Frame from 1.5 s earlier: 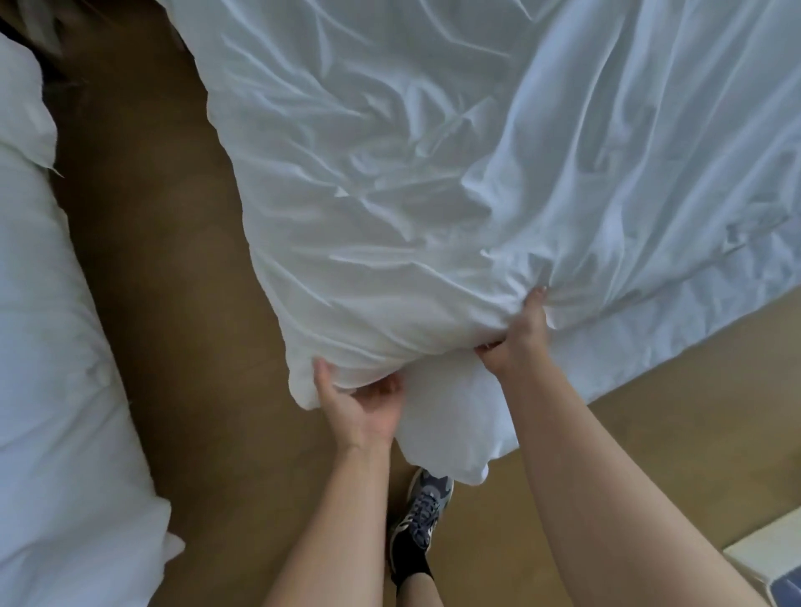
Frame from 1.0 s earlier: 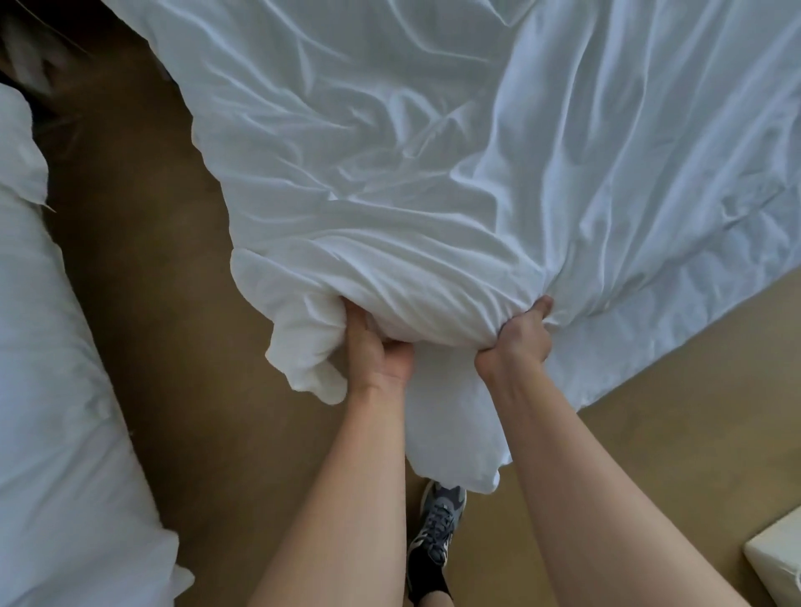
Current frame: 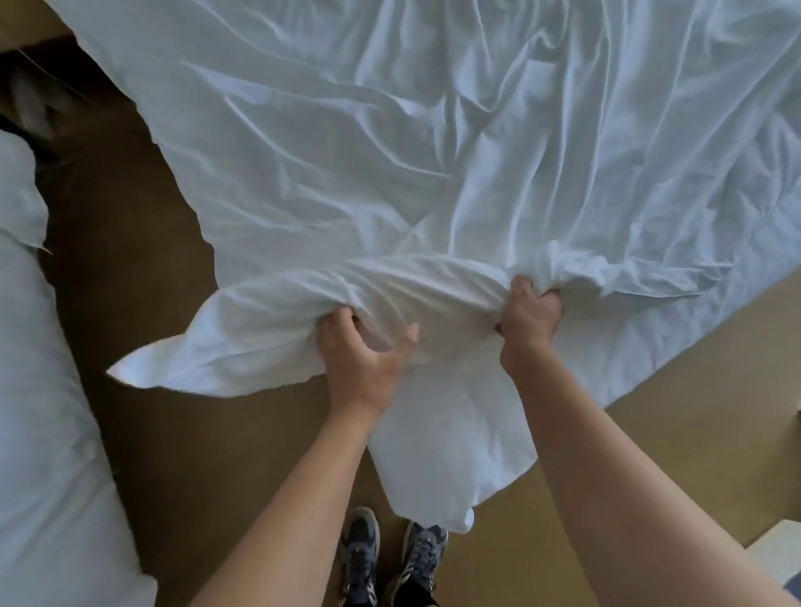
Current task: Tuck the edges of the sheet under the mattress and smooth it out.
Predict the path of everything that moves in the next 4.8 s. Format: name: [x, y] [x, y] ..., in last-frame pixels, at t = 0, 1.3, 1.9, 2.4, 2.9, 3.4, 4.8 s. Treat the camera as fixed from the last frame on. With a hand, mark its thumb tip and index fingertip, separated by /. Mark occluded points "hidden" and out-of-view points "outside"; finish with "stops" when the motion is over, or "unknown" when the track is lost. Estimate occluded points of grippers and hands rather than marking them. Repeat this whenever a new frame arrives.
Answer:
white duvet in its cover: [438, 163] [531, 42] [512, 11] [508, 23] [470, 61] [474, 74] [518, 146]
left hand: [418, 326]/[366, 303] [529, 176]/[538, 127] [532, 142]/[535, 135] [560, 136]/[540, 132] [528, 167]/[503, 170] [574, 143]/[569, 168] [603, 291]/[603, 318]
right hand: [523, 275]/[525, 280] [600, 124]/[597, 139] [559, 82]/[587, 66] [556, 66]/[560, 27] [524, 77]/[521, 50] [527, 79]/[528, 49] [609, 258]/[617, 249]

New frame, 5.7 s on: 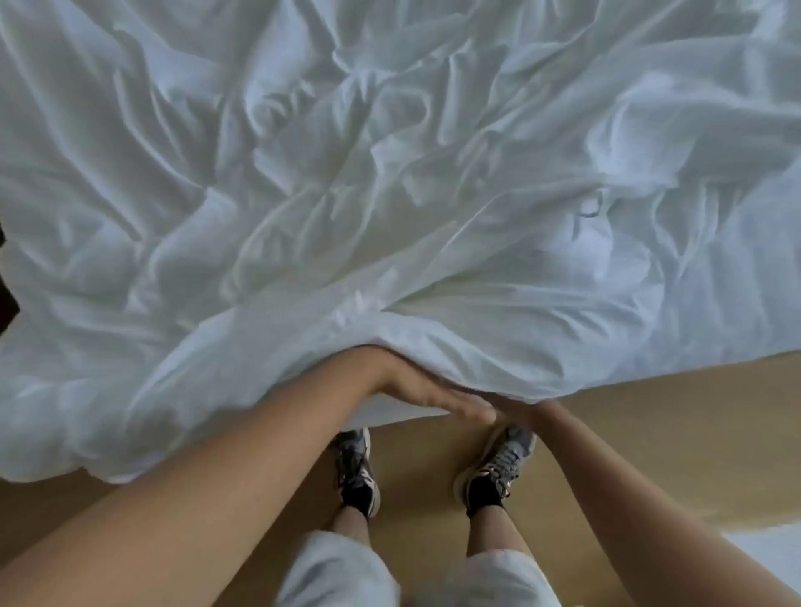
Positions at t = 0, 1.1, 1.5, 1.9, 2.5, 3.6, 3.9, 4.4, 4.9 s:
white duvet in its cover: [363, 200] outside [451, 13] [533, 34] [590, 56] [582, 122] [662, 115] [598, 112] [638, 114]
left hand: [497, 418]/[476, 372] outside/[459, 33] [629, 175]/[597, 154] [653, 148]/[642, 153] [684, 242]/[660, 241] [711, 355]/[714, 355] outside [644, 282]/[641, 241] [709, 263]/[747, 192]
right hand: [460, 386]/[467, 362] [541, 7]/outside [532, 18]/outside [596, 77]/outside [653, 78]/[652, 16] [698, 182]/[686, 179] outside [707, 244]/[709, 245] outside

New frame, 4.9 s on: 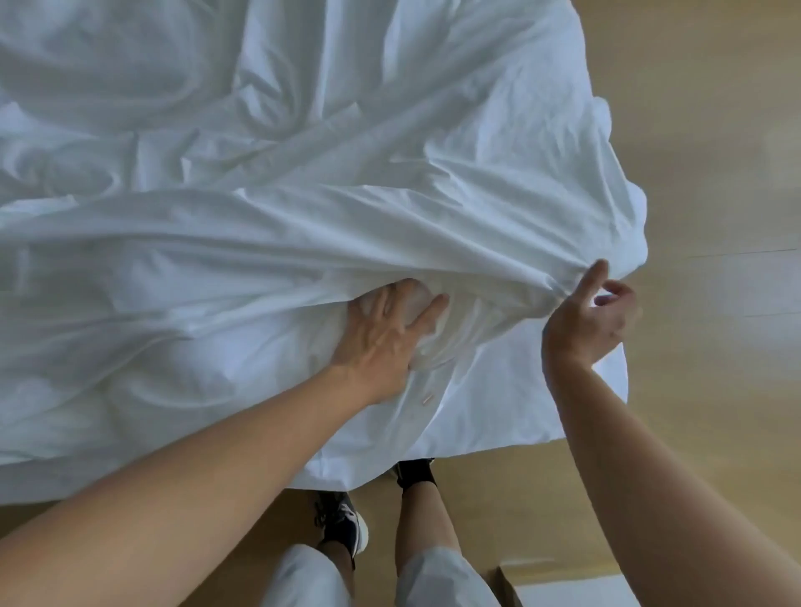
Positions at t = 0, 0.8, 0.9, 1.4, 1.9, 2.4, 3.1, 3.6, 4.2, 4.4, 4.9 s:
white duvet in its cover: [313, 207] [370, 189] [372, 197] [465, 213] [487, 228] [500, 202] [417, 212] [380, 233] [289, 270] [274, 291] [296, 307]
left hand: [404, 360]/[437, 293] [457, 414]/[441, 410] [508, 371]/[494, 379] [606, 206]/[592, 153] [610, 83]/[628, 70] [573, 367]/[637, 294] [503, 376]/[560, 292] [451, 400]/[514, 351] [332, 418]/[327, 386] [342, 418]/[327, 405] [253, 361]/[254, 357]
right hand: [605, 261]/[593, 283] [647, 283]/[621, 326] [631, 286]/[605, 326] [651, 327]/[657, 334] [656, 327]/[644, 335] [673, 300]/[654, 305] [548, 353]/[541, 340] [538, 392]/[520, 407] [418, 440]/[414, 445] [364, 448]/[375, 454] [359, 409]/[363, 397]

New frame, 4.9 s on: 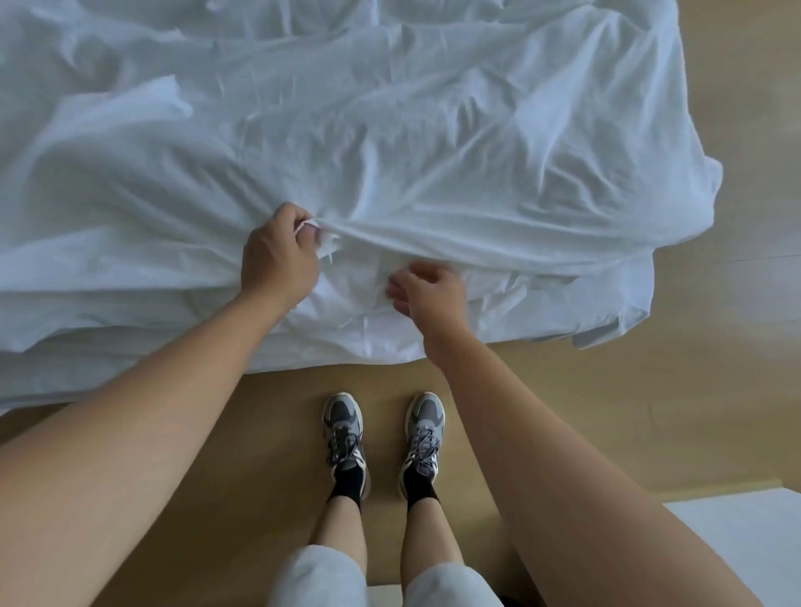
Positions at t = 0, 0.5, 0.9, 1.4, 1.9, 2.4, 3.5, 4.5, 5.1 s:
white duvet in its cover: [344, 169] [349, 183] [366, 190] [363, 190] [269, 173] [184, 201] [74, 204] outside outside
left hand: [305, 221]/[303, 224] [310, 300]/[330, 269] [341, 332]/[361, 318] [323, 322]/[324, 292] [224, 359]/[229, 343] [175, 296]/[181, 293] outside outside outside
right hand: [402, 276]/[404, 271] [471, 251]/[456, 243] [531, 279]/[491, 286] [473, 319]/[470, 314] [295, 338]/[267, 301] [269, 312]/[260, 291] [118, 294]/[106, 274] outside outside

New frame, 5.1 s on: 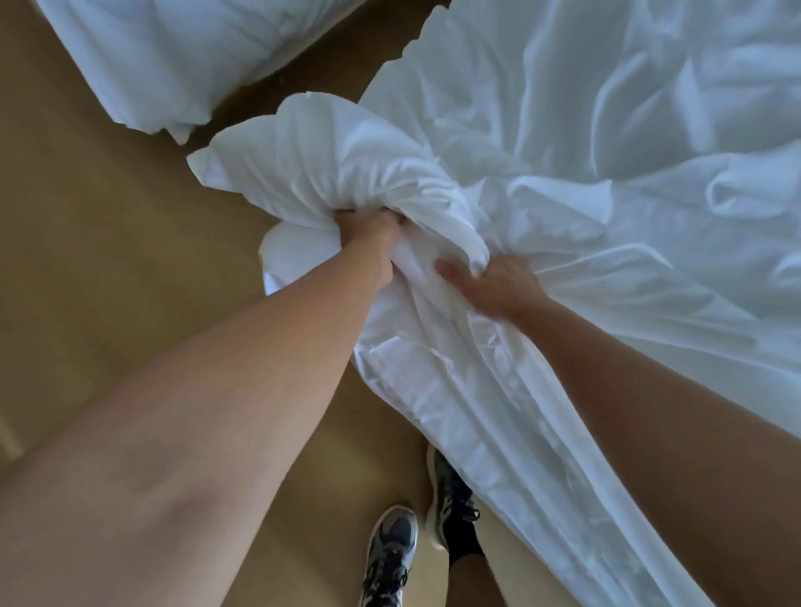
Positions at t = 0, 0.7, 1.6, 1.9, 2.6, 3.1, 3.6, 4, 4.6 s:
white duvet in its cover: [576, 238] [590, 219] [524, 197] [506, 193] [488, 192] [481, 165] [467, 184] [473, 196] [497, 252]
left hand: [399, 202]/[358, 197] [313, 261]/[318, 251] [341, 200]/[327, 213] [296, 180]/[295, 214] [279, 166]/[289, 168] [237, 193]/[246, 205] [233, 280]/[245, 265] [251, 254]/[281, 260] [325, 246]/[337, 259]
right hand: [437, 266]/[457, 269] [522, 108]/[542, 98] [383, 226]/[410, 213] [387, 239]/[412, 194] [446, 146]/[474, 151] [488, 43]/[507, 65] [357, 220]/[379, 173] [320, 214]/[361, 172] [413, 314]/[425, 290]

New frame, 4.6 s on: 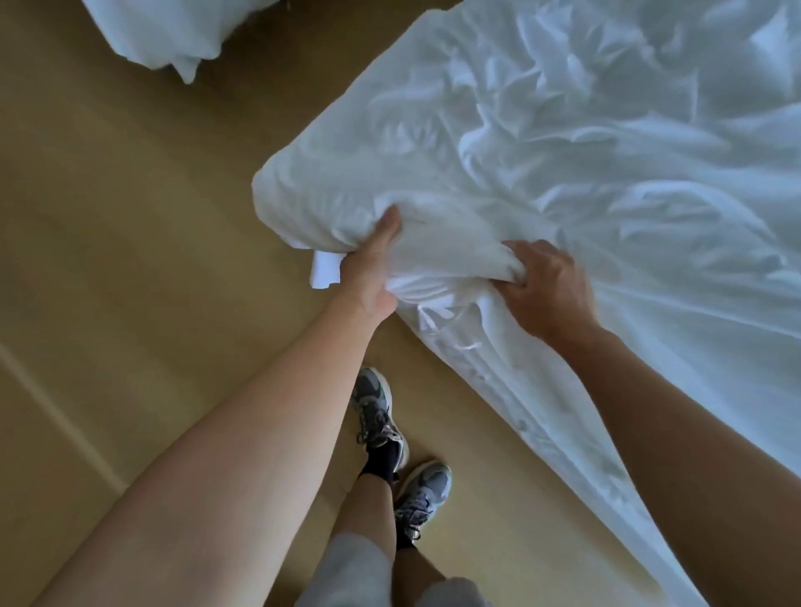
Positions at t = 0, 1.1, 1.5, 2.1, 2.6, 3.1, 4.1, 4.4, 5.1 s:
white duvet in its cover: [588, 213] [608, 236] [574, 199] [537, 148] [460, 131] [486, 78] [483, 59] [530, 44] outside
left hand: [404, 205]/[403, 218] [354, 247]/[387, 244] [373, 233]/[361, 238] [251, 146]/[289, 161] [209, 135]/[254, 148] [267, 25]/[294, 71] [359, 52]/[346, 64] outside/[425, 31] outside
right hand: [489, 276]/[498, 251] [436, 306]/[467, 239] [439, 257]/[483, 261] [361, 178]/[388, 127] [385, 126]/[410, 99] [391, 130]/[410, 106] [445, 48]/[492, 33] [442, 64]/[488, 49] outside

